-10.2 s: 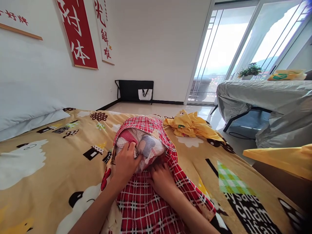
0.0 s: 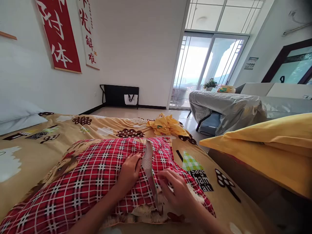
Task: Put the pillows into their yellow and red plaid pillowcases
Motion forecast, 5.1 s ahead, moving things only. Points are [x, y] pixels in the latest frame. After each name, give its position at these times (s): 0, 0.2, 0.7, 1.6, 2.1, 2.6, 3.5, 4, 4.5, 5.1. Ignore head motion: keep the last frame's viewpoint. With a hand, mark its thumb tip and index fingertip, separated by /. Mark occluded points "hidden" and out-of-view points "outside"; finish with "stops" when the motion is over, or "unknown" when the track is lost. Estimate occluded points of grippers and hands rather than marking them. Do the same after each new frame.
red plaid pillowcase: [112, 179] [116, 177] [118, 175] [121, 173] [123, 173] [114, 176] [106, 190] [109, 190] [113, 187] [117, 174]
white patterned pillow: [148, 164] [150, 160] [152, 169] hidden hidden [146, 179] [154, 199] hidden hidden hidden
left hand: [140, 161]/[144, 157] [150, 185]/[156, 182] [154, 209]/[152, 208] unknown
right hand: [160, 182]/[155, 183] [163, 206]/[158, 207] [163, 203]/[162, 208] [153, 171]/[152, 176] unknown

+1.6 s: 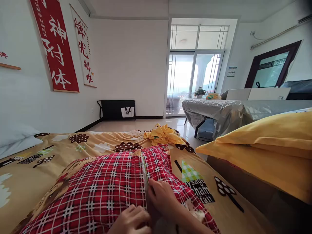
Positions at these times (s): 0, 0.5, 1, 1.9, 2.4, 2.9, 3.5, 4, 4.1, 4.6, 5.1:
red plaid pillowcase: [117, 192] [119, 191] [108, 194] [98, 208] [102, 207] [105, 204] [111, 191] stops
white patterned pillow: hidden hidden [139, 194] [144, 212] hidden hidden hidden hidden hidden hidden hidden

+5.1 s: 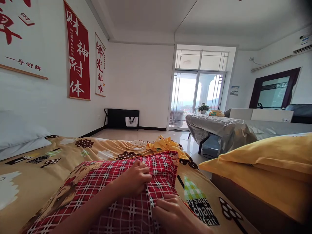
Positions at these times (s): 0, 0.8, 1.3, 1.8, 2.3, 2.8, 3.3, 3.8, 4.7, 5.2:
red plaid pillowcase: [117, 197] [117, 199] [117, 200] [117, 200] [117, 200] [117, 201] stops
left hand: [145, 181]/[144, 185] [154, 203]/[154, 203] [150, 211]/[152, 211] [153, 199]/[151, 204] [153, 205]/[152, 204] [150, 223]/[154, 223] [152, 217]/[152, 222] [155, 210]/[154, 209] [154, 206]/[154, 206] [138, 187]/[150, 179]
right hand: [154, 220]/[159, 224] [158, 215]/[161, 225] [157, 208]/[157, 217] [157, 204]/[157, 214] [159, 217]/[160, 224] [156, 223]/[159, 225] [159, 220]/[159, 226] [160, 219]/[159, 226] outside outside

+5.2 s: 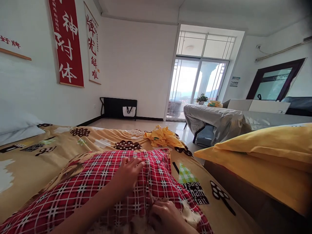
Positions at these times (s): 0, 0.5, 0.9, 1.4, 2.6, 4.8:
red plaid pillowcase: [113, 188] [113, 188] [113, 188] [114, 190] [119, 185] [128, 206]
left hand: [135, 174]/[148, 167] [147, 192]/[149, 175] [146, 201]/[154, 182] [144, 196]/[152, 175] unknown
right hand: [154, 215]/[152, 221] [154, 232]/outside [150, 222]/[153, 218] [155, 225]/outside [177, 174]/[176, 179] [151, 156]/[153, 161]

